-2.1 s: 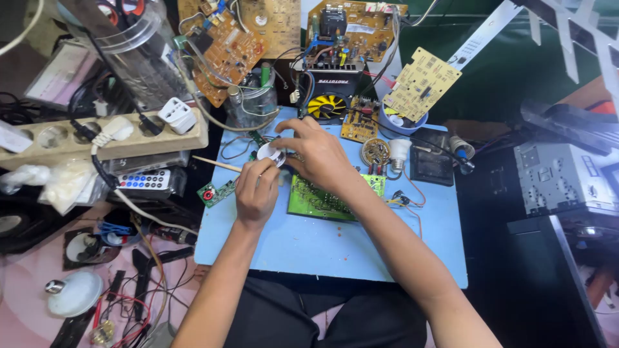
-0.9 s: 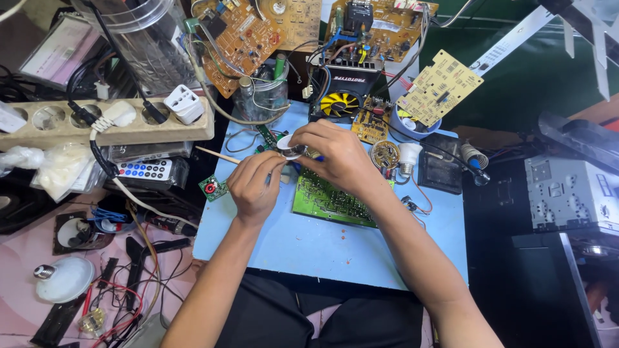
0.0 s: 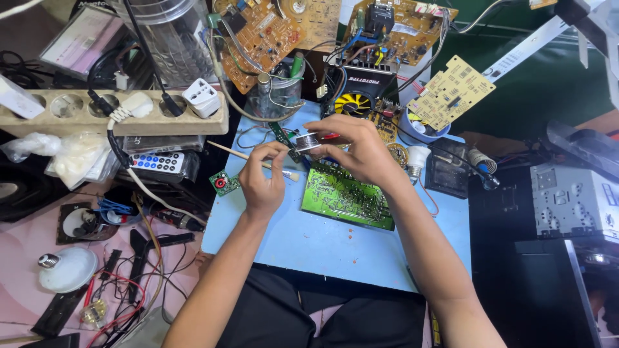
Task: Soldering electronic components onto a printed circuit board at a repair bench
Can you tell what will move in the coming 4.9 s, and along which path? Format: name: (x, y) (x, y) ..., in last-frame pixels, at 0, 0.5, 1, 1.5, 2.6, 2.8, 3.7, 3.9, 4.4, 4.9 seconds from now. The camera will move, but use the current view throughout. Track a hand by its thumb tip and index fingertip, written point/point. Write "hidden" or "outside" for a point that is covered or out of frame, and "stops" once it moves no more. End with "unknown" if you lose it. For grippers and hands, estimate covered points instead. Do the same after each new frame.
solder wire spool: (308, 143) (303, 141) (304, 134) (297, 146) (294, 156) (292, 155) (292, 151) stops
blue-handled soldering iron: (485, 170) (485, 170) (485, 170) (485, 170) (493, 173) (496, 170) (507, 172) (529, 159) (597, 126) (607, 161)
left hand: (282, 148)/(280, 152) (272, 148)/(270, 152) (290, 150)/(272, 127) (290, 152)/(285, 134) (283, 156)/(291, 142) (282, 157)/(289, 142) (285, 153)/(287, 140) (286, 154)/(287, 141) (285, 152)/(284, 136) (286, 152)/(292, 140)
right hand: (312, 147)/(306, 130) (311, 150)/(300, 131) (308, 146)/(306, 121) (307, 157)/(309, 131) (496, 176)/(500, 173) (502, 170)/(505, 167) (513, 170)/(514, 172) (529, 153)/(538, 158) outside outside

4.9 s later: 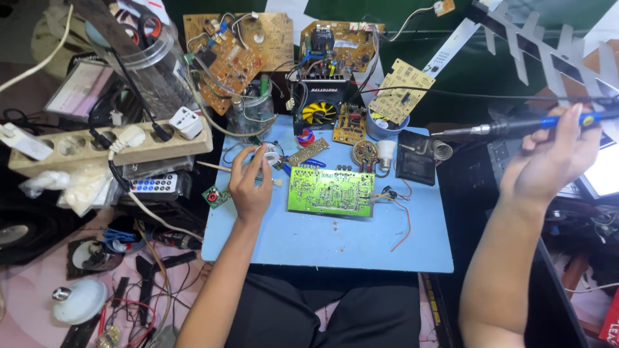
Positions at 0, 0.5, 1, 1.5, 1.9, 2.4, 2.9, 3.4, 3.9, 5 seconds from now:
solder wire spool: (269, 155) (274, 157) (283, 161) (283, 162) (267, 159) (261, 160) (259, 159) (272, 160) (270, 158) (275, 164)
blue-handled soldering iron: (522, 126) (386, 143) (381, 151) (381, 150) (383, 149) (377, 152) stops
left hand: (262, 158)/(265, 147) (267, 161)/(275, 153) (278, 165)/(289, 161) (276, 166)/(293, 165) (267, 165)/(272, 158) (264, 161)/(265, 159) (264, 157)/(259, 158) (281, 165)/(270, 162) (280, 162)/(262, 149) (276, 162)/(280, 156)
right hand: (575, 109)/(571, 113) (417, 127)/(415, 123) (390, 144)/(395, 136) (386, 144)/(395, 138) (389, 143)/(398, 137) (383, 145)/(392, 139) stops

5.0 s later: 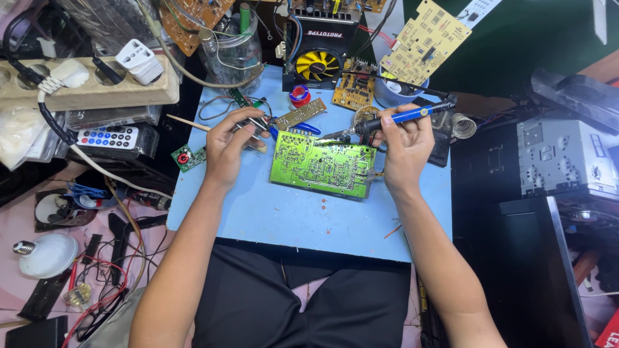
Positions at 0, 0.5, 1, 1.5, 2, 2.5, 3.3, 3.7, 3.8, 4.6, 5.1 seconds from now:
solder wire spool: (252, 126) (252, 125) (248, 118) (257, 112) (253, 112) (260, 122) (264, 121) (273, 129) stops
blue-handled soldering iron: (381, 122) (381, 122) (384, 122) (369, 117) (348, 123) (355, 124) (389, 109) (374, 118) (366, 122) (353, 131) (353, 131)
left hand: (253, 123)/(260, 115) (240, 114)/(255, 114) (259, 122)/(241, 93) (254, 114)/(261, 94) (263, 123)/(248, 91) (278, 131)/(259, 99) (276, 131)/(260, 102) (285, 140)/(276, 113) stops
right hand: (387, 114)/(400, 109) (387, 114)/(401, 109) (391, 112)/(399, 107) (378, 105)/(379, 102) (350, 115)/(358, 100) (358, 112)/(367, 103) (396, 98)/(407, 93) (376, 111)/(386, 96) (367, 118)/(378, 103) (354, 125)/(365, 120) (356, 124)/(367, 120)

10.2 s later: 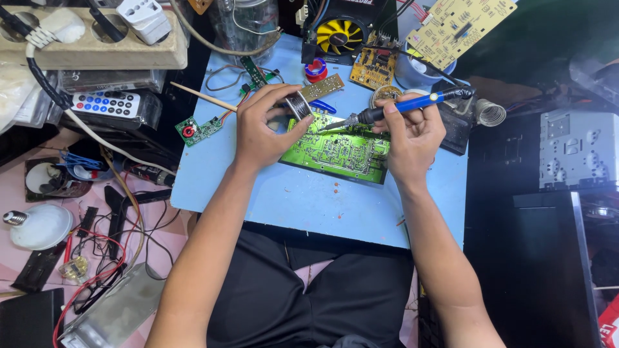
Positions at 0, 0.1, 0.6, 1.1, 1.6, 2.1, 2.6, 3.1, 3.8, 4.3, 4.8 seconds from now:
solder wire spool: (298, 105) (299, 107) (298, 108) (295, 103) (296, 104) (296, 105) (295, 104) (292, 99) (284, 95) (283, 95) (269, 96)
left hand: (312, 119)/(300, 89) (312, 119)/(300, 89) (312, 119)/(302, 91) (309, 115)/(296, 86) (310, 115)/(297, 87) (309, 116)/(297, 87) (309, 117)/(297, 88) (305, 109)/(293, 80) (291, 107)/(286, 71) (282, 96)/(286, 77) (255, 86)/(273, 71)

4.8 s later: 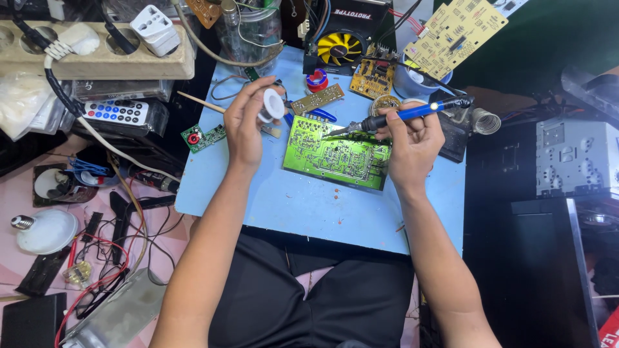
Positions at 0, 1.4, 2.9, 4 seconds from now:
left hand: (258, 96)/(275, 82) (288, 100)/(270, 88) (286, 107)/(273, 79) (285, 101)/(289, 94)

